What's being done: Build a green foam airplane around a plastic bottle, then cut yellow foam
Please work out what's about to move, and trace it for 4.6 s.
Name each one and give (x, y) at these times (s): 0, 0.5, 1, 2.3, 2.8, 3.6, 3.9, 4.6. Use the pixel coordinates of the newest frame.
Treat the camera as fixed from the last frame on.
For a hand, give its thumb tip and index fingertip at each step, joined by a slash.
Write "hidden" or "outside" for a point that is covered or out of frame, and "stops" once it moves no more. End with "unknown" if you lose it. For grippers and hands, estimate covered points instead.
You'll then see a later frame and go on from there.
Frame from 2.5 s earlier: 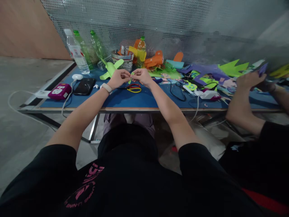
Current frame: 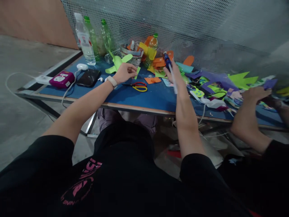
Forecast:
small green foam strip: (137, 72) (135, 68) (135, 67) (136, 69) (136, 70) (136, 71) stops
blue and orange hot glue gun: (167, 60) (158, 65) (154, 67) (150, 73) (150, 72) (151, 72) stops
left hand: (140, 76)/(136, 72) (141, 68)/(133, 68) (139, 69)/(133, 66) (145, 70)/(134, 69) (145, 70)/(135, 70) (149, 73)/(136, 72) (142, 73)/(135, 71) (141, 76)/(135, 73)
right hand: (161, 67)/(163, 65) (153, 61)/(151, 71) (153, 66)/(149, 75) (146, 72)/(147, 79) (147, 72)/(147, 78) (148, 72)/(148, 77) (149, 72)/(150, 78) (148, 69)/(146, 77)

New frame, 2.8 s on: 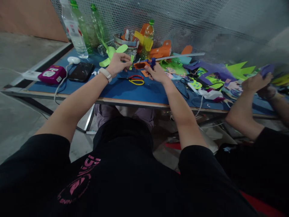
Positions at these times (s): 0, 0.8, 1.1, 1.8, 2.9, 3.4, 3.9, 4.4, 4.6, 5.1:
small green foam strip: (131, 62) (132, 63) (132, 64) (132, 65) (134, 64) (133, 61) (131, 55) (131, 53) (131, 54) (132, 56)
blue and orange hot glue gun: (146, 64) (147, 63) (147, 63) (148, 61) (160, 71) (156, 72) (161, 74) stops
left hand: (142, 62)/(130, 62) (146, 64)/(132, 64) (138, 66)/(131, 63) (138, 69)/(131, 65) (139, 64)/(130, 62) (139, 61)/(128, 59) (136, 55)/(126, 57) (136, 54)/(128, 54) (138, 51)/(127, 56) (144, 55)/(133, 56)
right hand: (143, 64)/(143, 70) (145, 63)/(145, 69) (145, 63)/(147, 70) (144, 60)/(143, 69) (159, 78)/(159, 72) (159, 78)/(155, 73) (135, 60)/(141, 55) (123, 52)/(130, 53) (124, 52)/(129, 53) (128, 52)/(132, 57)

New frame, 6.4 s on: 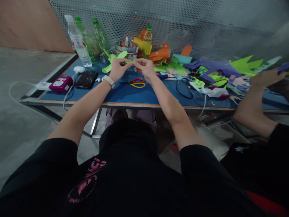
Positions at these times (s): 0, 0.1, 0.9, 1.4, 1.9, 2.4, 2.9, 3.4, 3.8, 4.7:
left hand: (140, 59)/(131, 64) (141, 57)/(131, 64) (142, 60)/(133, 63) (143, 58)/(135, 65) (144, 56)/(133, 68) (141, 60)/(134, 64) (141, 55)/(134, 65) (142, 54)/(133, 66) (139, 59)/(132, 63) (143, 54)/(133, 64)
right hand: (129, 58)/(132, 61) (129, 58)/(131, 60) (133, 61)/(131, 54) (131, 61)/(131, 55) (130, 60)/(130, 57) (131, 59)/(132, 53) stops

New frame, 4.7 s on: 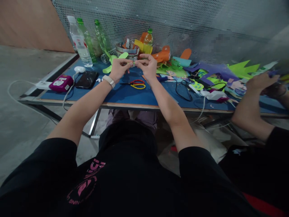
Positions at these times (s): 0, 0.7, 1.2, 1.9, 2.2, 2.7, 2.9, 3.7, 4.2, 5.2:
small green foam strip: (133, 64) (134, 64) (134, 65) (136, 64) (136, 69) (132, 74) (130, 79) stops
green foam bottle airplane: (114, 61) (114, 61) (114, 61) (114, 61) (114, 61) (115, 62) (114, 63) (126, 40) (142, 49) (127, 43)
left hand: (143, 56)/(133, 65) (143, 59)/(129, 68) (140, 66)/(130, 69) (138, 69)/(132, 69) (131, 68)/(127, 66) (129, 76)/(122, 61) (128, 73)/(120, 65) (135, 56)/(126, 49) (136, 65)/(131, 56) (122, 54)/(129, 56)
right hand: (129, 62)/(132, 55) (129, 59)/(134, 55) (129, 60)/(136, 56) (127, 63)/(134, 62) (127, 65)/(135, 66) (125, 73)/(136, 72) (127, 80)/(135, 77) (131, 62)/(133, 66) (134, 58)/(137, 58) (159, 77)/(152, 75)

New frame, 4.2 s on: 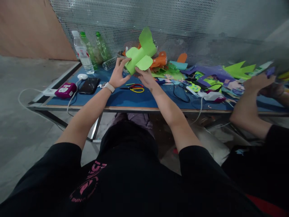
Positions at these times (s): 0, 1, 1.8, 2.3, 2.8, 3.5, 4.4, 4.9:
blue and orange hot glue gun: (159, 82) (156, 82) (156, 57) (147, 67) (142, 73) stops
green foam bottle airplane: (140, 57) (125, 52) (119, 50) (121, 53) (126, 53) stops
left hand: (134, 71)/(130, 62) (122, 61)/(127, 62) (116, 55)/(124, 60) (118, 57)/(122, 64) (121, 61)/(124, 65) (120, 62)/(126, 64) (122, 62)/(128, 66) (122, 52)/(131, 67)
right hand: (133, 65)/(135, 64) (157, 80)/(151, 79) (151, 59)/(149, 62) (145, 68)/(142, 74) (139, 72)/(139, 80) (137, 73)/(143, 82) (140, 72)/(143, 81) (140, 73)/(144, 82)

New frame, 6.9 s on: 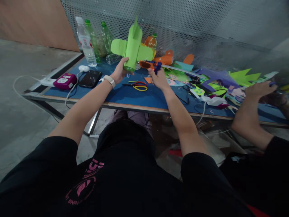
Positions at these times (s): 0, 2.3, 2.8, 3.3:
left hand: (127, 49)/(135, 60) (132, 49)/(137, 64) (131, 49)/(137, 65) (131, 46)/(138, 62)

